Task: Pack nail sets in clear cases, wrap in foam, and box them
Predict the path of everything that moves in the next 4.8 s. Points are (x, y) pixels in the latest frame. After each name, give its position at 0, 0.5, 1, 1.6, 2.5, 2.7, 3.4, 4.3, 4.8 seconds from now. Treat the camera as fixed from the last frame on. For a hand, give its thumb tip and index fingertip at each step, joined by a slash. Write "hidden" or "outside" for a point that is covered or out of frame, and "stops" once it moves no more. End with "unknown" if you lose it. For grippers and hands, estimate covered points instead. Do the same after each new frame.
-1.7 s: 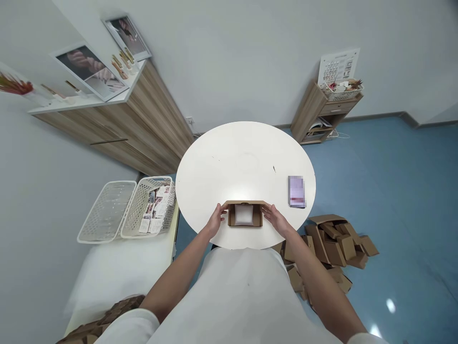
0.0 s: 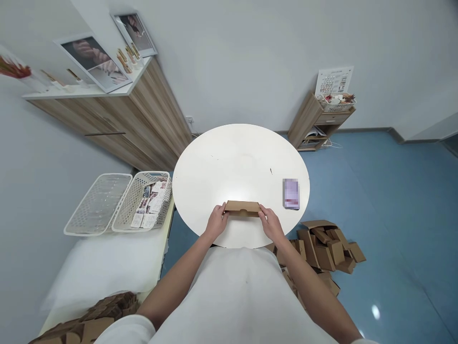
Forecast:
brown cardboard mailer box: (242, 209) (245, 212) (244, 213) (244, 213) (228, 233) (227, 236) (227, 234) (306, 260) (363, 295)
left hand: (227, 213)/(228, 203) (229, 209)/(231, 212) (225, 205)/(229, 206) (230, 211)/(229, 205) (216, 242)/(216, 226) (214, 247)/(215, 232) (215, 232)/(220, 224) (294, 248)/(294, 234) (341, 281)/(347, 270)
right hand: (261, 212)/(258, 205) (262, 207)/(260, 216) (262, 212)/(260, 206) (262, 216)/(261, 207) (227, 266)/(239, 239) (227, 268)/(238, 241) (241, 248)/(253, 234) (317, 275)/(324, 269) unknown

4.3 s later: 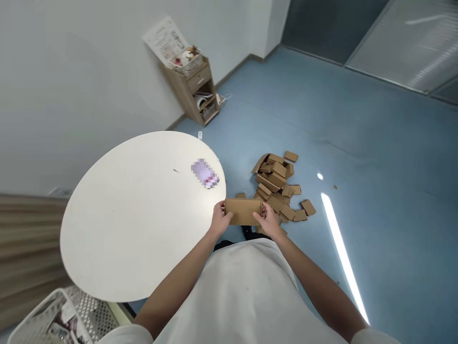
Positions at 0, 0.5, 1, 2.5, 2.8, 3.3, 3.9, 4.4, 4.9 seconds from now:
brown cardboard mailer box: (243, 212) (285, 193) hidden hidden hidden hidden hidden hidden hidden
left hand: (229, 214)/(225, 203) (271, 199)/(271, 188) (247, 214)/(245, 205) outside outside outside outside outside outside

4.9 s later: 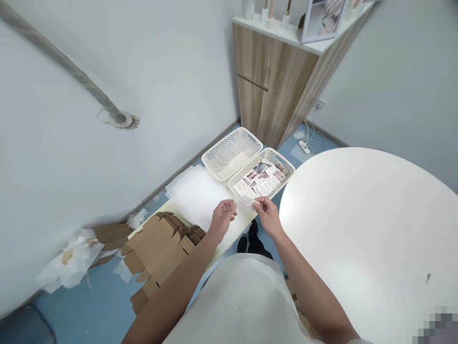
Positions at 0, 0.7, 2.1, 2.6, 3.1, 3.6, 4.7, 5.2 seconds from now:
white card of press-on nails: (245, 204) (291, 271) outside outside (376, 317) (318, 263) (294, 232) (297, 215)
left hand: (235, 204)/(234, 203) (284, 275)/(282, 254) outside outside/(406, 338) (379, 339)/(389, 308) (310, 266)/(321, 253) (288, 239)/(287, 223) (289, 223)/(289, 210)
right hand: (254, 204)/(254, 204) (301, 306)/(299, 297) outside outside (378, 341)/(394, 316) (320, 283)/(333, 265) (292, 248)/(305, 235) (291, 234)/(301, 220)

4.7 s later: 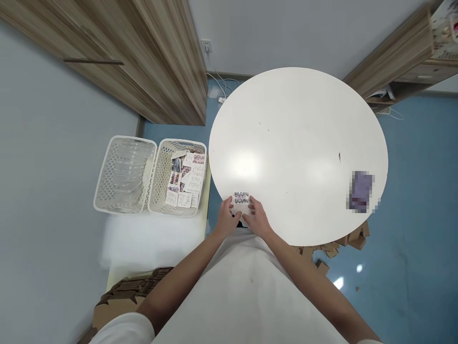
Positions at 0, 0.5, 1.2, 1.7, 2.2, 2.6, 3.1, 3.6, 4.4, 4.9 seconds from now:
white card of press-on nails: (241, 200) (234, 185) (230, 177) stops
left hand: (239, 211)/(232, 196) (231, 198)/(226, 185) (226, 191)/(221, 179) (224, 213)/(224, 203) (240, 247)/(237, 230) (259, 290)/(247, 263) (243, 307)/(237, 282) (185, 311)/(184, 292) (118, 217)/(107, 204) (128, 199)/(117, 191)
right hand: (245, 216)/(250, 196) (236, 208)/(240, 187) (230, 204)/(235, 181) (260, 225)/(258, 213) (268, 249)/(260, 241) (281, 271)/(274, 262) (257, 287)/(251, 273) (197, 308)/(198, 287) (119, 198)/(123, 192) (122, 190)/(125, 192)

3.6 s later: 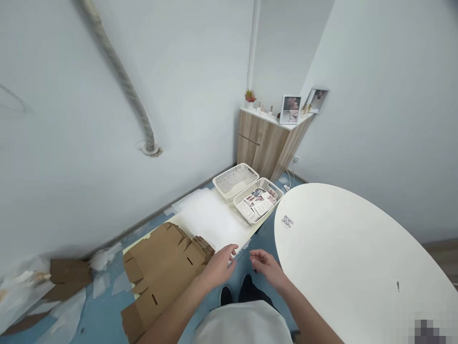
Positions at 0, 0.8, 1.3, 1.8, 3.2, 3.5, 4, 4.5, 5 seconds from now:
clear hinged plastic case: hidden hidden (225, 185) (224, 183) (287, 259) (319, 288) (365, 303) (388, 311) (376, 297)
left hand: (233, 260)/(239, 249) (223, 190)/(222, 183) (225, 188)/(221, 183) (222, 188)/(220, 181) (280, 253)/(276, 245) (315, 277)/(312, 268) (356, 291)/(348, 283) (384, 322)/(370, 311) (373, 297)/(365, 280)
right hand: (253, 257)/(250, 253) (231, 184)/(232, 183) (230, 183)/(229, 184) (229, 182)/(228, 183) (304, 271)/(305, 264) (335, 287)/(338, 274) (385, 318)/(383, 319) (408, 331)/(403, 322) (392, 304)/(385, 290)

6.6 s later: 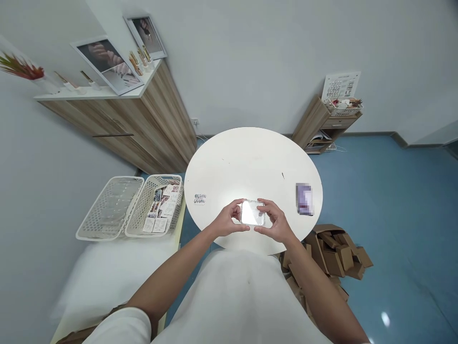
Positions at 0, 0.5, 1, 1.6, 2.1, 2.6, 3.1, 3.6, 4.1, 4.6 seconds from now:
clear hinged plastic case: (253, 213) (250, 219) (249, 222) (245, 231) (251, 231) (252, 230) (254, 216) (257, 208) (258, 199) (257, 199)
left hand: (249, 229)/(249, 202) (246, 235)/(245, 208) (240, 230)/(241, 217) (239, 239)/(239, 229) (241, 243)/(242, 232) (245, 241)/(245, 230) (247, 228)/(248, 219) (250, 224)/(248, 217) (250, 218)/(249, 209) (252, 220)/(248, 208)
right hand: (257, 230)/(257, 210) (255, 233)/(256, 214) (255, 233)/(254, 214) (256, 232)/(253, 215) (269, 222)/(259, 221) (267, 238)/(264, 231) (262, 226)/(262, 220) (262, 224)/(261, 217) (263, 217)/(262, 209) (262, 217)/(264, 209)

